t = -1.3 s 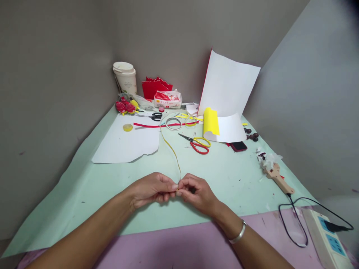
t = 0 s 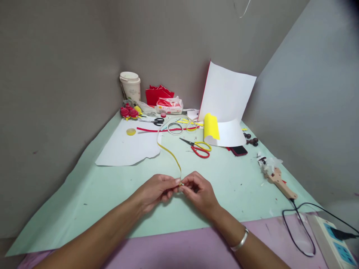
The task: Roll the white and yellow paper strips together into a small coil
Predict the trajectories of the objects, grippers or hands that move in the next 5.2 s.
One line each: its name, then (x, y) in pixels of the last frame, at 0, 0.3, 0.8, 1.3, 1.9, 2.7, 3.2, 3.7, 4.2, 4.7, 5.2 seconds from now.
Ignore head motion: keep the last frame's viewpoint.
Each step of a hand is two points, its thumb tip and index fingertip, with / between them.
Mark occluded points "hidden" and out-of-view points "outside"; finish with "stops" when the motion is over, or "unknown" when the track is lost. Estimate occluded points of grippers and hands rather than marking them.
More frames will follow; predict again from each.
white and yellow paper strips: (167, 150) (164, 151) (171, 146) (160, 150) (167, 148) (165, 150) (165, 149) (156, 152) (166, 150) (165, 151) (161, 151)

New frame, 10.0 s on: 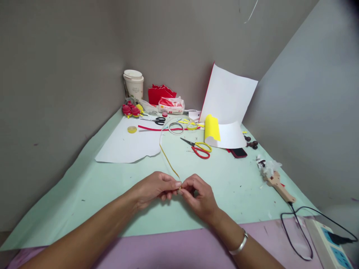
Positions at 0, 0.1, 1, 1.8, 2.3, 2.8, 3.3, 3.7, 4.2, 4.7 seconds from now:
white and yellow paper strips: (162, 149) (162, 149) (165, 149) (159, 152) (163, 150) (154, 151) (159, 150) (164, 150) (157, 150) (153, 151)
left hand: (183, 183)/(178, 193) (184, 184)/(179, 194) (185, 183)/(178, 194) (184, 184)/(180, 196) (183, 187)/(178, 199) (183, 181)/(180, 192) (182, 187)/(178, 198) (184, 190)/(179, 201) (185, 182)/(181, 193) (184, 183)/(180, 193)

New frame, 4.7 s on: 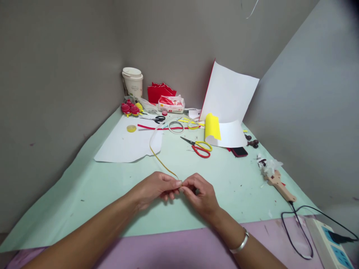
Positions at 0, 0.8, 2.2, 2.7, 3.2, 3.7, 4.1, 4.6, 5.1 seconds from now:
white and yellow paper strips: (153, 151) (159, 149) (151, 151) (158, 150) (157, 150) (160, 150) (156, 151) (154, 151) (155, 154)

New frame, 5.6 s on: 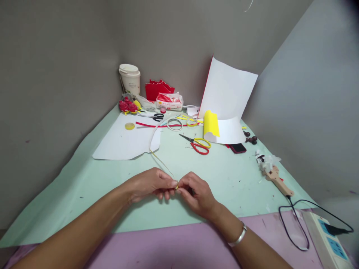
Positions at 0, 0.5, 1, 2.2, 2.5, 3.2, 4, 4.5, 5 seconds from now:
white and yellow paper strips: (151, 152) (154, 149) (155, 147) (165, 144) (156, 143) (152, 142) (152, 143) (149, 147) (145, 151)
left hand: (180, 183)/(176, 194) (180, 182)/(176, 192) (179, 181)/(176, 191) (181, 184)/(176, 192) (182, 176)/(178, 184) (180, 179)/(177, 187) (180, 180)/(176, 188) (182, 177)/(178, 185) (179, 180)/(175, 189)
right hand: (180, 190)/(178, 190) (180, 189)/(178, 189) (179, 187)/(177, 186) (178, 189)/(179, 190) (179, 182)/(180, 182) (179, 184)/(178, 185) (180, 185)/(177, 185) (180, 182)/(179, 183) (179, 186)/(177, 186)

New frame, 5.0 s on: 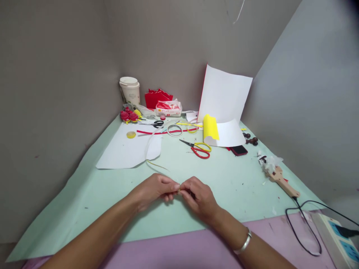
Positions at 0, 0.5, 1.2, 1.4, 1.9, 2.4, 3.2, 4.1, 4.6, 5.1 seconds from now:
white and yellow paper strips: (147, 158) (153, 158) (151, 158) (154, 156) (153, 160) (157, 156) stops

